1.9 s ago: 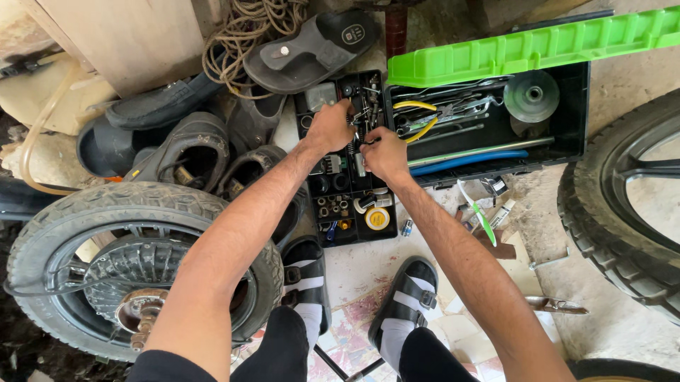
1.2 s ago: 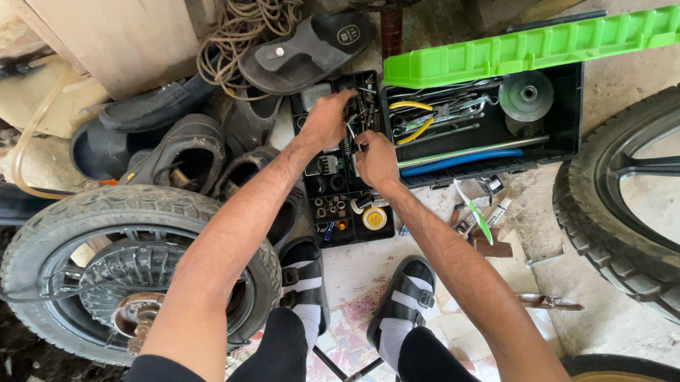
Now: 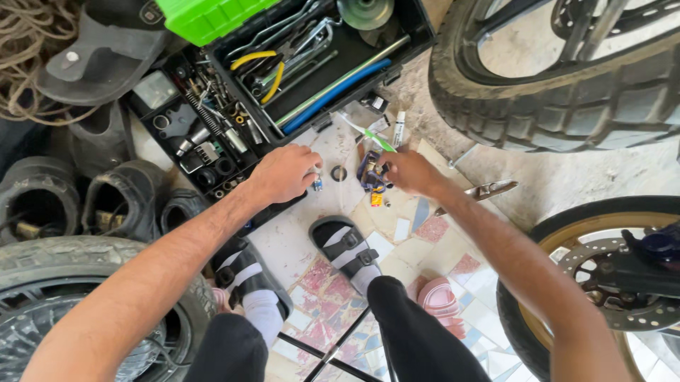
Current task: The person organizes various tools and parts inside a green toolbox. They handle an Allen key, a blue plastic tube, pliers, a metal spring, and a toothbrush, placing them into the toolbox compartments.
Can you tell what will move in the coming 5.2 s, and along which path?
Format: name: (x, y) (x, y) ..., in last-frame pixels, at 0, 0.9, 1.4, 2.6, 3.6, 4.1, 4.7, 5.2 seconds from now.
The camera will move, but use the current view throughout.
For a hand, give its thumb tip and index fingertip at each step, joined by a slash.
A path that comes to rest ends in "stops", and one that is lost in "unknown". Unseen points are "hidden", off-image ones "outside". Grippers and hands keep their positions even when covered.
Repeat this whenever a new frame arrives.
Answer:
dark purple cloth strip: (371, 171) (392, 165) (423, 161) (431, 155) stops
brown sandpaper piece: (426, 161) (426, 161) (426, 161) (426, 161) (410, 178) (418, 172) (409, 142) (409, 142)
thin white zip tie: (340, 193) hidden hidden (400, 169) (391, 161) (401, 156) (397, 173) (394, 177)
left hand: (314, 178)/(316, 168) (333, 184)/(338, 175) (383, 152)/(382, 147) (387, 185)/(399, 170) (393, 176)/(396, 173) (405, 176)/(406, 166) (395, 182)/(400, 177) (393, 190)/(400, 187)
right hand: (386, 177)/(379, 164) (421, 163)/(424, 157) (473, 158)/(475, 150) (449, 185)/(460, 182) (392, 210)/(415, 196) (401, 205)/(414, 193) (413, 190)/(410, 174) (412, 186)/(413, 172)

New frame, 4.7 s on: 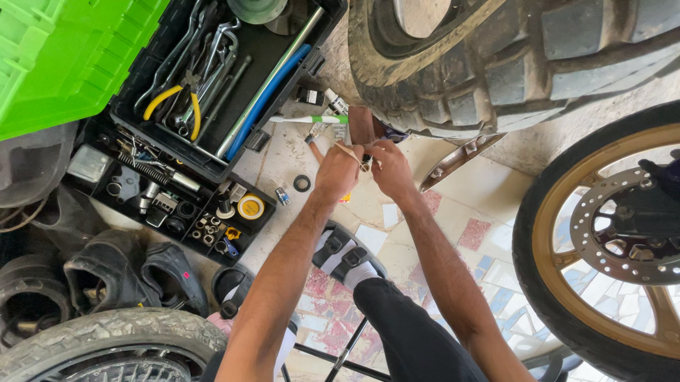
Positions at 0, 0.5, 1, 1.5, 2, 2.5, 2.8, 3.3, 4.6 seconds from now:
small metal socket: (367, 162) (375, 156) (374, 154) (330, 154) (251, 185) (219, 193) (218, 206) (223, 208) hidden
thin white zip tie: (350, 153) (350, 157) (349, 158) (348, 164) (347, 171) stops
left hand: (356, 162)/(358, 155) (357, 170)/(364, 164) (353, 175)/(359, 167) (289, 198)/(304, 191) (207, 218)/(218, 203) (188, 211)/(189, 202) (182, 204)/(182, 195) (185, 222)/(191, 214) (242, 210)/(239, 202)
right hand: (375, 163)/(365, 148) (374, 160)/(369, 145) (372, 156)/(365, 143) (329, 163)/(321, 147) (246, 198)/(234, 188) (211, 205)/(196, 196) (211, 216)/(196, 208) (213, 222)/(199, 213) (278, 203)/(257, 187)

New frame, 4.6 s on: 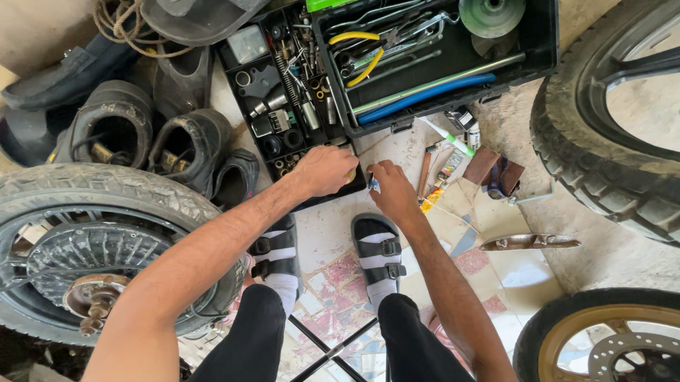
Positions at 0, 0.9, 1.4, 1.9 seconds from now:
small blue and silver part: (374, 184) (373, 176) (332, 179) hidden
left hand: (346, 179)/(347, 170) (338, 166)/(342, 162) (320, 169)/(329, 148) (323, 160)/(329, 153)
right hand: (372, 193)/(369, 170) (366, 182)/(373, 171) (328, 185)/(337, 175) (331, 183)/(332, 177)

